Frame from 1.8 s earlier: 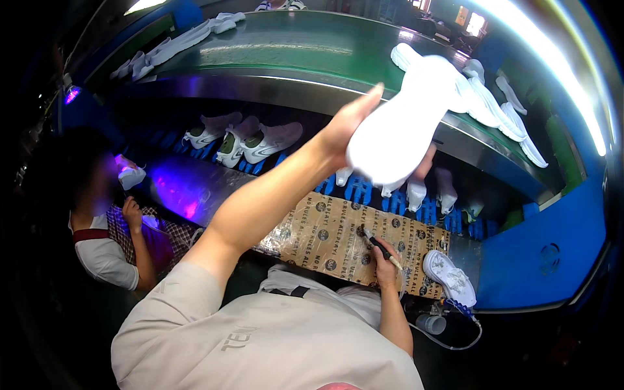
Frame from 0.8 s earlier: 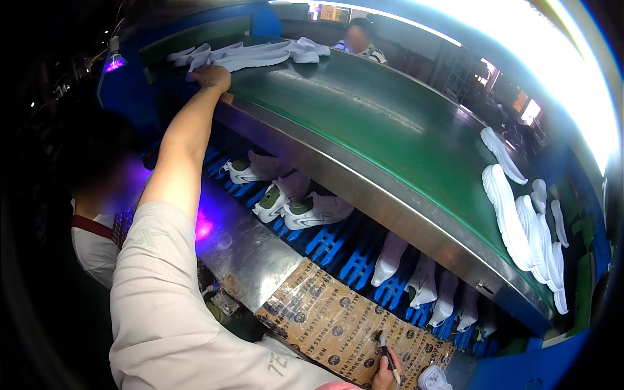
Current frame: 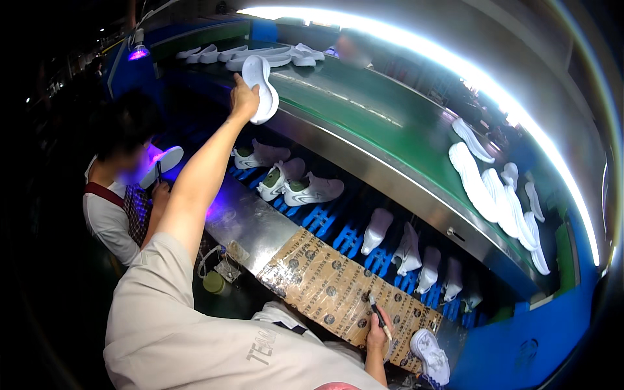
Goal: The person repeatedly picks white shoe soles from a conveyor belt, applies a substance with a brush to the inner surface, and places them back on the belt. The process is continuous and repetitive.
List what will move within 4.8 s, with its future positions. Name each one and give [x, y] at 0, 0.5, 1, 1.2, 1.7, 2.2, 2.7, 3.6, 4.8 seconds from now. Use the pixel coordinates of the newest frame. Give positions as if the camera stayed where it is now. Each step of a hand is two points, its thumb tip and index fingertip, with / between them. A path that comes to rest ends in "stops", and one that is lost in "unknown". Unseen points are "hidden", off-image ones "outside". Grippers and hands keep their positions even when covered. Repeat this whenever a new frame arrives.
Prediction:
white shoe sole: [259, 89] [315, 259] [334, 297] [333, 294] [333, 269] [348, 282] [334, 288] [422, 188] [464, 169]
black glue brush with hose: [378, 315] [383, 316] [348, 298] [357, 295] [342, 310] [339, 315] [360, 316] [411, 324] [365, 325]
left hand: [257, 88]/[232, 78] [308, 237]/[325, 238] [319, 263]/[345, 274] [319, 257]/[346, 268] [320, 230]/[351, 248] [366, 251]/[362, 267] [365, 276]/[348, 279] [429, 142]/[443, 159] [317, 67]/[314, 54]
right hand: [374, 315]/[377, 309] [378, 314]/[380, 307] [342, 294]/[345, 282] [343, 297]/[345, 284] [328, 316]/[325, 306] [325, 322]/[324, 313] [346, 322]/[346, 310] [401, 327]/[409, 314] [360, 326]/[364, 317]

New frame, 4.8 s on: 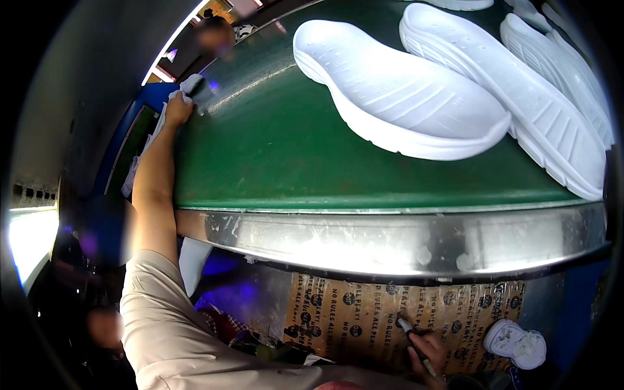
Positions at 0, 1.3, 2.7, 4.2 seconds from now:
white shoe sole: [187, 88] [326, 355] [285, 354] [302, 354]
black glue brush with hose: [416, 346] [408, 357] outside outside
left hand: [190, 103]/[180, 95] [302, 321]/[343, 321] [269, 297]/[322, 307] [314, 312]/[339, 311]
right hand: [409, 351]/[412, 336] [397, 359]/[399, 346] outside/[313, 389] outside/[409, 387]

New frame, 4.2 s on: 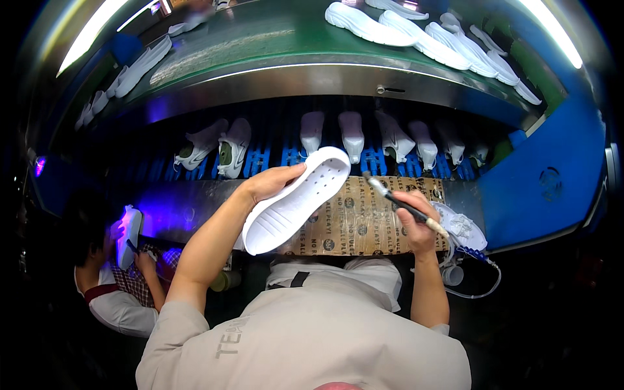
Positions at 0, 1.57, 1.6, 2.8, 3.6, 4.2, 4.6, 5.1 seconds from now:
white shoe sole: [295, 201] hidden hidden [391, 0] stops
white shoe sole: hidden [183, 27] [183, 27] [290, 111] [323, 220] [302, 203] [304, 179] [324, 204]
black glue brush with hose: [407, 207] hidden hidden [369, 208] [337, 206] [333, 238] [342, 237] [348, 233]
left hand: [306, 154]/[316, 169] [201, 23]/[194, 11] [201, 23]/[195, 11] [214, 138]/[232, 118] [290, 194]/[323, 187] [275, 177]/[313, 173] [276, 146]/[321, 152] [348, 170]/[339, 184]
right hand: [392, 213]/[393, 197] [338, 220]/[333, 207] [338, 220]/[334, 207] [363, 209]/[362, 200] [330, 208]/[325, 194] [324, 240]/[316, 229] [329, 254]/[320, 245] [338, 246]/[327, 237]

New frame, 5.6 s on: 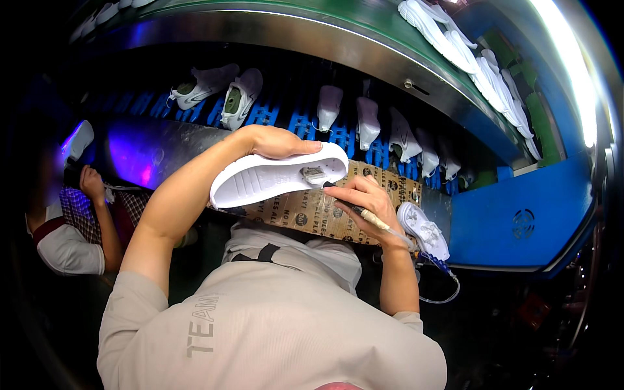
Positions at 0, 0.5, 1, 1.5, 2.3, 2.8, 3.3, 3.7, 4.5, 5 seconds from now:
white shoe sole: [279, 176] [271, 173] [262, 199] outside stops
white shoe sole: outside outside outside outside outside [335, 44] [276, 202] [282, 186] [266, 137] [289, 167]
black glue brush with hose: [348, 201] [363, 201] [362, 199] [355, 198] [348, 199] [359, 198] [354, 193] [313, 180] [298, 233] [306, 223]
left hand: [324, 148]/[307, 158] [299, 139]/[297, 155] [244, 194]/[277, 195] [379, 2]/[385, 18] outside [235, 28]/outside [256, 160]/[296, 169] [260, 147]/[296, 151] [240, 93]/[290, 100] [327, 131]/[313, 143]
right hand: [334, 214]/[324, 200] [347, 208]/[343, 191] [354, 196]/[356, 187] [349, 198]/[351, 189] [342, 201]/[344, 191] [353, 195]/[355, 187] [345, 191]/[344, 178] [301, 181]/[298, 163] [284, 239]/[273, 224] [297, 228]/[285, 217]

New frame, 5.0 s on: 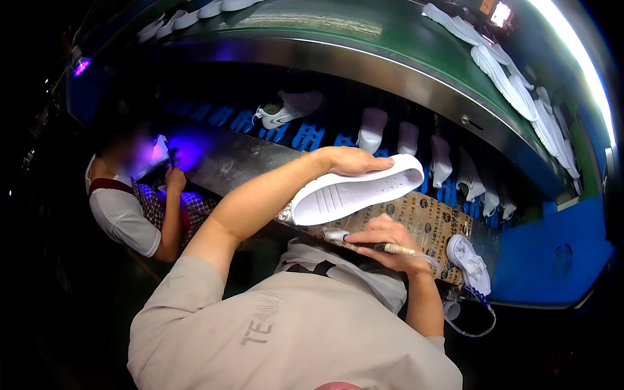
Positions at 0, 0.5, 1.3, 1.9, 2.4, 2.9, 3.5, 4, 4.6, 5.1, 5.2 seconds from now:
white shoe sole: [357, 191] [336, 192] [303, 192] [416, 21] [417, 13] stops
white shoe sole: outside outside outside outside outside outside [345, 97] [337, 218] [339, 205] [329, 173] [327, 167]
black glue brush with hose: [369, 243] [392, 233] [417, 213] [410, 221] [409, 228] [406, 226] [415, 222] [380, 203] [364, 214] [353, 237] [361, 222]
left hand: [395, 162]/[381, 171] [382, 171]/[365, 180] [286, 179]/[317, 181] [384, 12]/[437, 36] [272, 12]/outside [256, 16]/[240, 10] [268, 89]/[292, 77] [318, 187]/[352, 193] [319, 169]/[354, 172] [305, 141]/[349, 145] [303, 132]/[348, 137]
right hand: [360, 246]/[352, 236] [382, 240]/[375, 225] [410, 212]/[411, 203] [405, 222]/[407, 215] [402, 226]/[404, 218] [401, 226]/[404, 217] [409, 219]/[409, 213] [373, 204]/[372, 194] [353, 213]/[350, 197] [342, 239]/[336, 225] [345, 235]/[341, 221]

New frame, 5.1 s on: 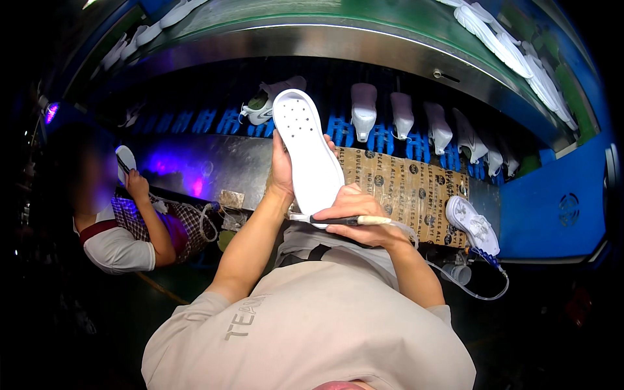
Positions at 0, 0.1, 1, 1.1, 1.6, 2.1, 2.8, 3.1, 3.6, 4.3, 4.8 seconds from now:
white shoe sole: [307, 156] [304, 151] [324, 172] [320, 175] [315, 167] outside stops
white shoe sole: [176, 5] [176, 5] [176, 5] [176, 5] [176, 5] [176, 5] outside [294, 12] [330, 202] [329, 178] [306, 138]
black glue brush with hose: [339, 220] [345, 204] [367, 207] [373, 196] [425, 185] [398, 193] [388, 194] [394, 190] [389, 186] [351, 186] [354, 217]
left hand: [275, 129]/[321, 124] [270, 121]/[318, 116] [355, 146]/[345, 157] [352, 146]/[342, 156] [334, 126]/[333, 140] outside [202, 27]/[186, 28] [199, 57]/[210, 38] [298, 169]/[335, 169] [300, 146]/[337, 144] [284, 107]/[330, 105]
right hand: [329, 224]/[319, 212] [331, 220]/[324, 207] [359, 213]/[348, 202] [365, 206]/[356, 195] [413, 193]/[412, 177] [391, 196]/[391, 186] [383, 198]/[383, 187] [388, 191]/[388, 183] [381, 187]/[380, 177] [340, 185]/[335, 170] [344, 219]/[333, 206]

